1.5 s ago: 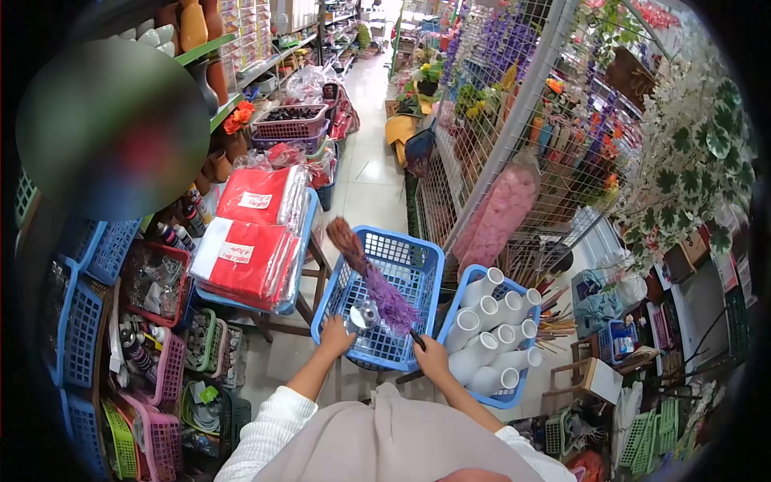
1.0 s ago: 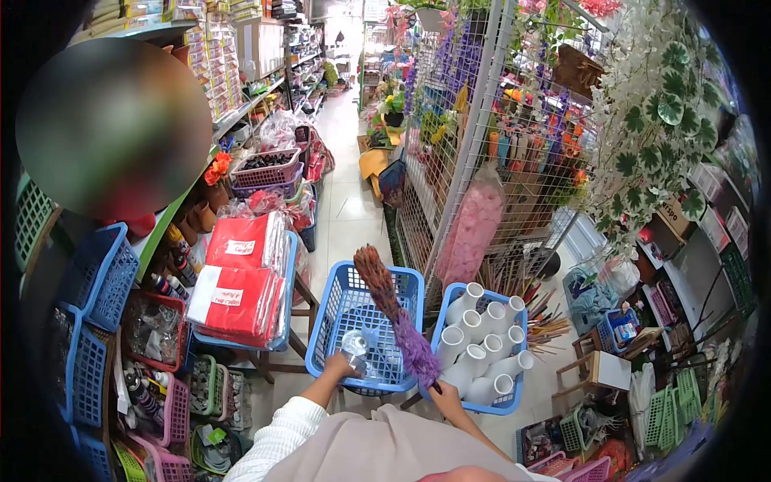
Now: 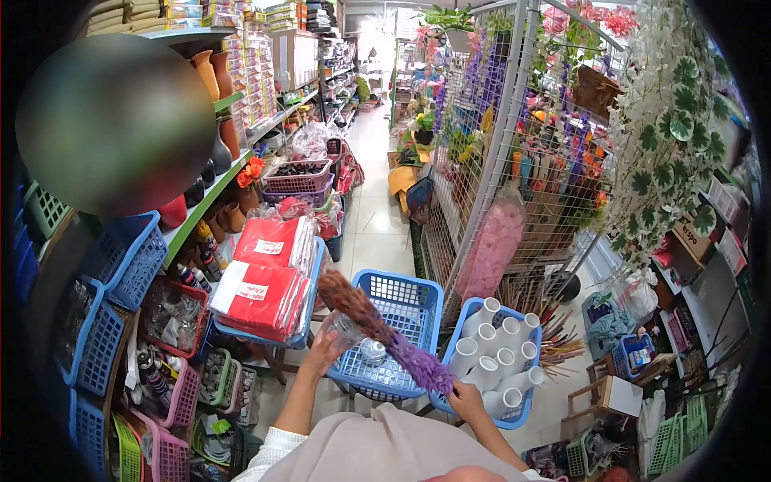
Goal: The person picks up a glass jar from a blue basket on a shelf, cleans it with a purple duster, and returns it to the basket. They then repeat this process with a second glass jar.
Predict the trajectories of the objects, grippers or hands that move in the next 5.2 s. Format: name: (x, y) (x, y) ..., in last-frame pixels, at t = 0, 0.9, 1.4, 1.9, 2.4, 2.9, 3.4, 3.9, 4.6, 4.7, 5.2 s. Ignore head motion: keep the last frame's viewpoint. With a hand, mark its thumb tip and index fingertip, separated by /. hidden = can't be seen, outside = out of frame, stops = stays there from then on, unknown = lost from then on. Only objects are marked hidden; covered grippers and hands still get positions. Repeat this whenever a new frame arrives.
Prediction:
clear glass jar: (341, 331) (341, 333) (338, 329) (337, 331) (336, 333) (336, 320) (333, 320) (329, 321) (333, 323) stops
left hand: (333, 330)/(340, 313) (327, 320)/(349, 306) (315, 313)/(348, 306) (330, 320)/(342, 308) (339, 334)/(330, 310) (323, 328)/(328, 305) (315, 322)/(331, 307) (308, 322)/(326, 309) stops
right hand: (446, 390)/(446, 385) (441, 387)/(445, 384) (440, 388)/(443, 385) (445, 387)/(449, 379) (450, 381)/(457, 374) (445, 386)/(450, 384) (449, 384)/(454, 383) (442, 389)/(444, 386) stops

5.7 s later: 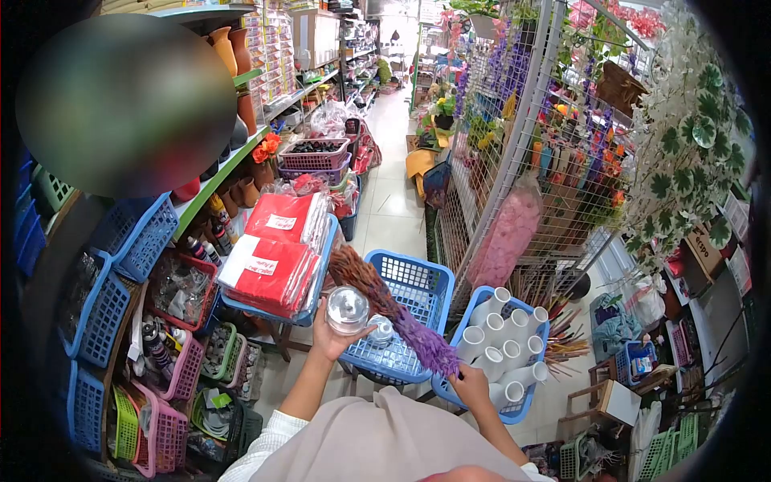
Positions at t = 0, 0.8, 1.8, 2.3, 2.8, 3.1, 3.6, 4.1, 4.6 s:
purple and brown duster: (396, 316) (373, 321) (377, 317) (357, 332) (378, 313) (374, 314) (350, 309) stops
clear glass jar: (347, 310) (352, 323) (353, 329) (347, 326) (329, 340) (313, 354) (274, 364) (186, 356) (119, 314)
left hand: (322, 298)/(348, 292) (332, 304)/(357, 302) (334, 311)/(356, 310) (325, 310)/(349, 311) (305, 327)/(323, 319) (288, 340)/(301, 331) (247, 354)/(252, 344) (181, 363)/(154, 343) (91, 344)/(70, 333)
right hand: (446, 373)/(453, 372) (428, 373)/(433, 370) (427, 373)/(434, 374) (420, 377)/(427, 377) (420, 356)/(428, 354) (406, 353)/(419, 334) (274, 383)/(259, 339) (189, 375)/(166, 335) (113, 341)/(102, 294)

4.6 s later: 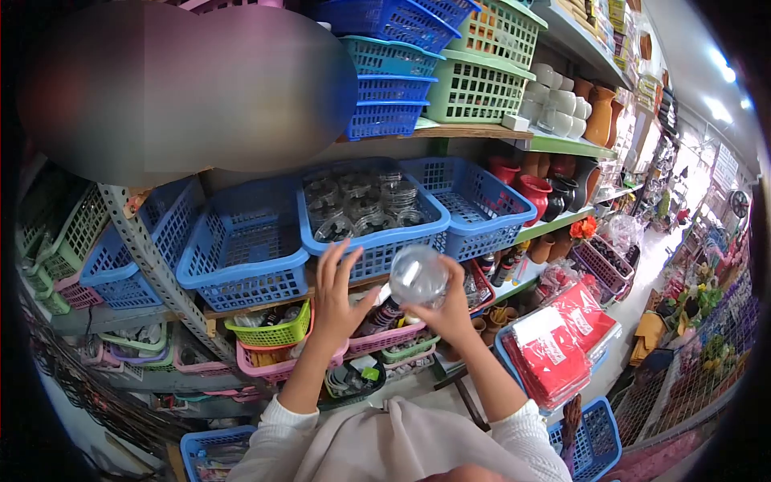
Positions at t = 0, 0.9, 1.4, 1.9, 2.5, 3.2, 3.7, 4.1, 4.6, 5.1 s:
purple and brown duster: (569, 434) (569, 434) (569, 434) (569, 434) (569, 434) (560, 444) (598, 466) outside (588, 477) (584, 465)
clear glass jar: (418, 276) (377, 209) (374, 212) (376, 208) (376, 208) hidden hidden hidden hidden hidden
clear glass jar: hidden hidden hidden hidden hidden hidden (553, 455) (549, 455) (584, 444) (591, 431)
left hand: (379, 288)/(358, 249) (352, 268)/(341, 238) (363, 267)/(349, 236) (357, 267)/(346, 237) (480, 343)/(484, 337) (558, 451)/(564, 447) (545, 467)/(563, 448) (542, 464)/(563, 446) (589, 437)/(588, 442) (600, 422)/(602, 423)
right hand: (406, 306)/(441, 258) (368, 227)/(383, 197) (372, 219)/(381, 200) (410, 229)/(416, 209) (568, 381)/(566, 381) outside outside outside outside outside

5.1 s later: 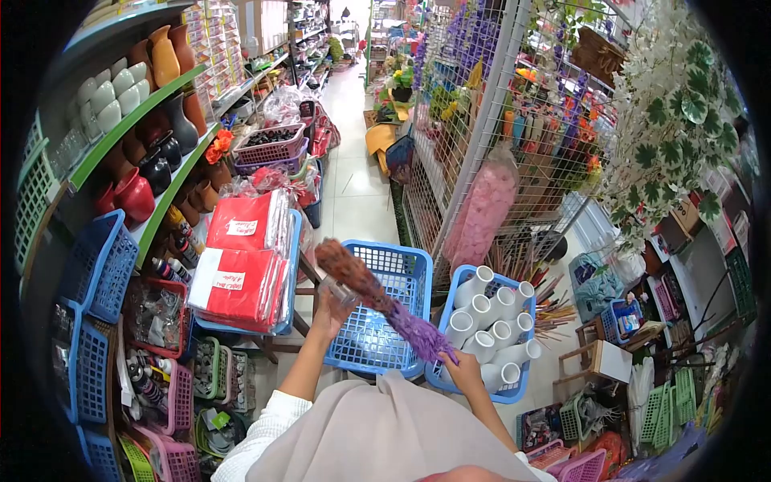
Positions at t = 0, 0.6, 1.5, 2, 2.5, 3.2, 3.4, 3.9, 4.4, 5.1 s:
purple and brown duster: (389, 308) (385, 294) (378, 300) (379, 300) (379, 303) (394, 311) (393, 313) (396, 304) (373, 316) (379, 320)
clear glass jar: (339, 293) (328, 278) (322, 287) (325, 289) (326, 291) (338, 316) (336, 319) (332, 315) (332, 312) (334, 306)
left hand: (323, 286)/(342, 275) (307, 281)/(330, 266) (295, 292)/(324, 269) (295, 290)/(328, 272) (293, 285)/(323, 274) (313, 289)/(341, 288) (306, 295)/(328, 298) (305, 294)/(329, 300) (309, 288)/(339, 283) (311, 285)/(341, 285)
right hand: (439, 355)/(446, 361) (433, 347)/(436, 351) (423, 356)/(420, 363) (422, 357)/(419, 367) (426, 358)/(424, 368) (455, 350)/(466, 350) (456, 348)/(469, 346) (452, 344)/(466, 340) (437, 355)/(446, 350) (445, 350)/(455, 347)

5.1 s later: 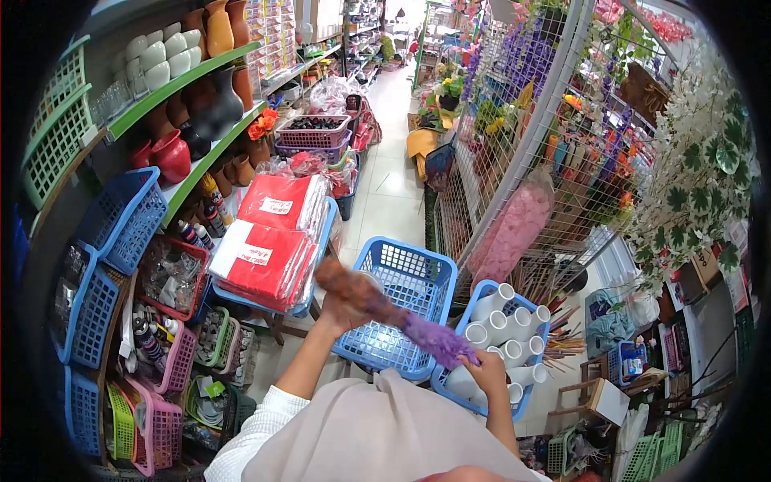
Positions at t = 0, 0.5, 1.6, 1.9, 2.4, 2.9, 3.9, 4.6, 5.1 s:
purple and brown duster: (399, 318) (390, 326) (384, 298) (381, 306) (375, 320) (388, 308) (382, 296) (363, 293) (363, 293)
clear glass jar: (357, 297) (360, 293) (359, 287) (360, 282) (352, 280) (352, 290) (315, 304) (206, 333) (112, 301)
left hand: (339, 273)/(368, 277) (375, 316)/(368, 283) (331, 279)/(364, 281) (333, 277)/(367, 281) (337, 283)/(366, 284) (327, 277)/(362, 280) (285, 299)/(319, 298) (218, 349)/(191, 314) (104, 344)/(81, 329)
right hand: (457, 358)/(466, 358) (455, 360)/(465, 358) (438, 351)/(443, 355) (435, 354)/(443, 354) (431, 358)/(442, 356) (437, 355)/(448, 354) (417, 342)/(428, 330) (228, 357)/(201, 301) (121, 328)/(113, 276)

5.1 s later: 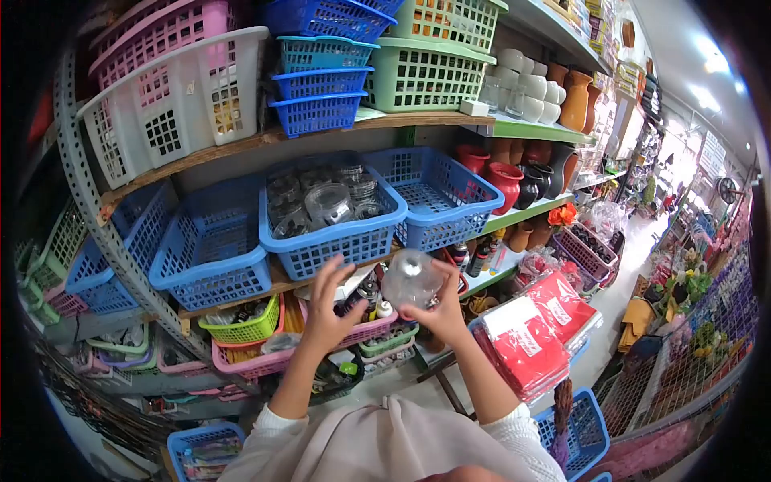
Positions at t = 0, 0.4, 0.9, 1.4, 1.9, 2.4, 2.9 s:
clear glass jar: (412, 280) (390, 193) (372, 198) (375, 195) (375, 195) hidden hidden
left hand: (364, 303)/(349, 265) (319, 255)/(306, 225) (318, 253)/(308, 227) (320, 251)/(311, 232) (502, 364)/(510, 358) (540, 424)/(548, 419) (547, 449)/(552, 443)
right hand: (400, 310)/(434, 262) (370, 214)/(415, 188) (364, 210)/(395, 184) (418, 278)/(424, 270) (545, 402)/(543, 403) (542, 480)/(558, 478) (548, 480)/(550, 481)

